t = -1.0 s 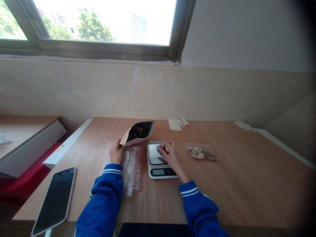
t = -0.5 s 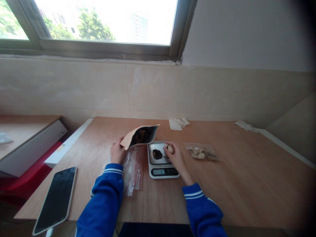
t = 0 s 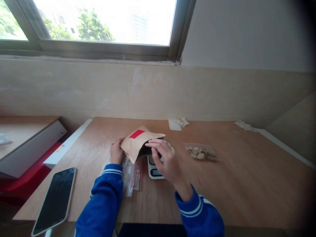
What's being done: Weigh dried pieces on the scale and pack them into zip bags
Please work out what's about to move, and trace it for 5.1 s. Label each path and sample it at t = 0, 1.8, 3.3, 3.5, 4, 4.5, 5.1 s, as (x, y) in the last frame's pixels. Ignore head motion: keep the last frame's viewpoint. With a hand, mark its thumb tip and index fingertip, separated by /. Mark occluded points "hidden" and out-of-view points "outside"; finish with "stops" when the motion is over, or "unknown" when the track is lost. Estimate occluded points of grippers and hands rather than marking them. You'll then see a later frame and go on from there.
kraft paper pouch with red label: (139, 143) (142, 149) (142, 139) (142, 139) (142, 139) (142, 140) (141, 143)
right hand: (155, 150)/(147, 145) (139, 161)/(135, 149) (168, 155)/(167, 150) (169, 156)/(168, 152) (169, 155)/(166, 151) (155, 147)/(146, 146) (139, 152)/(129, 147)

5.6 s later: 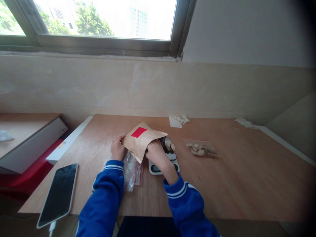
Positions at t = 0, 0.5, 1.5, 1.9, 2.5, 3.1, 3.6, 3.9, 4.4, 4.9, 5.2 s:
kraft paper pouch with red label: (142, 140) (142, 140) (138, 123) (127, 119) (129, 119) stops
clear zip bag: (130, 170) (130, 170) (130, 170) (130, 170) (130, 170) (130, 170) (130, 170) (130, 170) (131, 165) (162, 156) (154, 156)
left hand: (125, 141)/(126, 137) (125, 141)/(126, 136) (127, 140)/(126, 139) (127, 137)/(125, 142) (127, 136)/(124, 137) (127, 137)/(120, 130) (130, 137)/(131, 136) (132, 168)/(126, 163) (127, 163)/(125, 165) (149, 167)/(149, 165) (131, 150)/(129, 154)
right hand: (146, 147)/(135, 138) (147, 149)/(136, 140) (158, 160)/(156, 155) (160, 157)/(153, 153) (184, 163)/(178, 161) (184, 166)/(179, 165) (185, 166)/(179, 165) (185, 167)/(180, 165) (184, 166)/(179, 166) (160, 163)/(159, 157) (163, 164)/(162, 159)

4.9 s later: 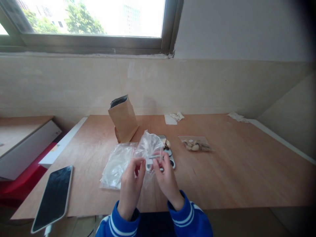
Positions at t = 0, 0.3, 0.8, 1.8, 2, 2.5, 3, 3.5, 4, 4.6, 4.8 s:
clear zip bag: (148, 153) (138, 152) (136, 146) (134, 147) (134, 149) (135, 152) (135, 153) (136, 152) (137, 151) (139, 154) (140, 154)
pale round dried slice: (168, 143) (168, 143) (167, 143) (139, 151) (135, 157) (136, 159) (136, 160) (136, 159) (138, 159) hidden hidden
dark dried piece: (152, 144) (152, 144) (152, 144) (152, 144) (152, 144) (152, 144) (152, 144) (153, 146) (140, 146) (139, 152) (140, 152)
brown dried peel: (154, 150) (154, 150) (154, 150) (154, 150) (154, 150) (156, 145) (140, 155) (140, 156) (141, 155) (141, 160) (142, 160)
left hand: (144, 165)/(144, 163) (126, 149)/(124, 153) (130, 141)/(128, 144) (127, 145)/(126, 150) (127, 146)/(126, 151) (129, 147)/(127, 151) (128, 147)/(126, 153) (129, 146)/(128, 150) (133, 146)/(130, 151) (134, 148)/(130, 153) (135, 149)/(131, 153)
right hand: (155, 160)/(155, 155) (158, 161)/(158, 156) (169, 147)/(164, 139) (145, 141)/(145, 137) (156, 143)/(150, 143) (155, 148)/(154, 144) (153, 140)/(151, 136) (153, 145)/(150, 145) (148, 137)/(146, 135) (160, 146)/(158, 144) (160, 142)/(157, 139)

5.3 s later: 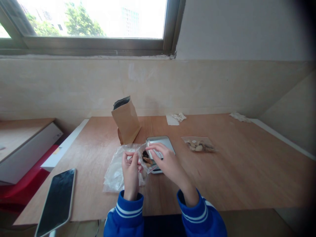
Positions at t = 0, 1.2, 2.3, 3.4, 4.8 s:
clear zip bag: (146, 160) (162, 171) (162, 173) (165, 174) (166, 174)
pale round dried slice: hidden (169, 180) (171, 177) (175, 177) (176, 178)
dark dried piece: (145, 155) (154, 171) (156, 176) (157, 178) (158, 178)
brown dried peel: (146, 161) hidden (162, 175) (165, 175) (166, 173)
left hand: (139, 152)/(135, 157) (149, 157)/(150, 156) (145, 165)/(146, 165) (148, 165)/(148, 167) (151, 166)/(150, 165)
right hand: (152, 150)/(146, 150) (177, 161)/(172, 164) (177, 164)/(175, 163) (185, 164)/(180, 165) (183, 164)/(181, 162)

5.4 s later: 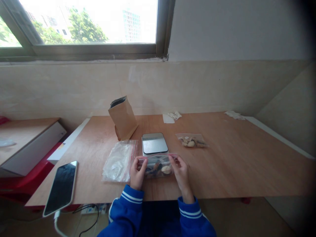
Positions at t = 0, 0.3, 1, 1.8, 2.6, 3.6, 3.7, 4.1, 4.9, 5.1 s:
pale round dried slice: (166, 170) (166, 170) (166, 170) (165, 172) (165, 172) (165, 174) (165, 174) (164, 175) stops
left hand: (147, 160)/(146, 159) (148, 161)/(147, 160) (148, 161)/(147, 159) (150, 162)/(150, 160) (149, 162)/(149, 162) (152, 162)/(151, 162) (153, 163)/(152, 162) (155, 165)/(154, 165) (155, 166)/(154, 165) (156, 166)/(154, 167)
right hand: (171, 157)/(168, 156) (171, 158)/(168, 156) (172, 157)/(168, 155) (168, 160)/(165, 159) (167, 161)/(164, 159) (163, 162)/(160, 162) (163, 163)/(161, 162) (161, 165)/(159, 164) (158, 164)/(157, 165) (157, 164)/(156, 166)

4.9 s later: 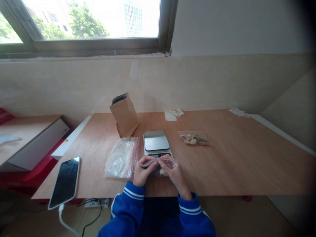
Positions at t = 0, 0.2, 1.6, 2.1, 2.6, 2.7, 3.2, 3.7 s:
clear zip bag: (158, 167) (158, 167) (158, 166) (174, 167) (194, 147) (193, 147) (194, 141) (194, 141)
pale round dried slice: (163, 172) (163, 172) (166, 172) (183, 171) hidden hidden hidden hidden
dark dried piece: hidden hidden (149, 171) (164, 172) hidden hidden hidden hidden
brown dried peel: hidden hidden (156, 169) (172, 170) hidden hidden hidden hidden
left hand: (157, 163)/(155, 162) (157, 163)/(155, 164) (142, 154)/(152, 159) (135, 154)/(146, 159) (142, 158)/(151, 166) (139, 156)/(148, 162) (128, 133)/(109, 124) (128, 133)/(125, 132)
right hand: (160, 161)/(159, 162) (159, 161)/(158, 162) (177, 153)/(165, 160) (195, 152)/(183, 158) (209, 136)/(217, 135) (198, 142)/(205, 137) (191, 143)/(195, 136) (190, 144)/(193, 135)

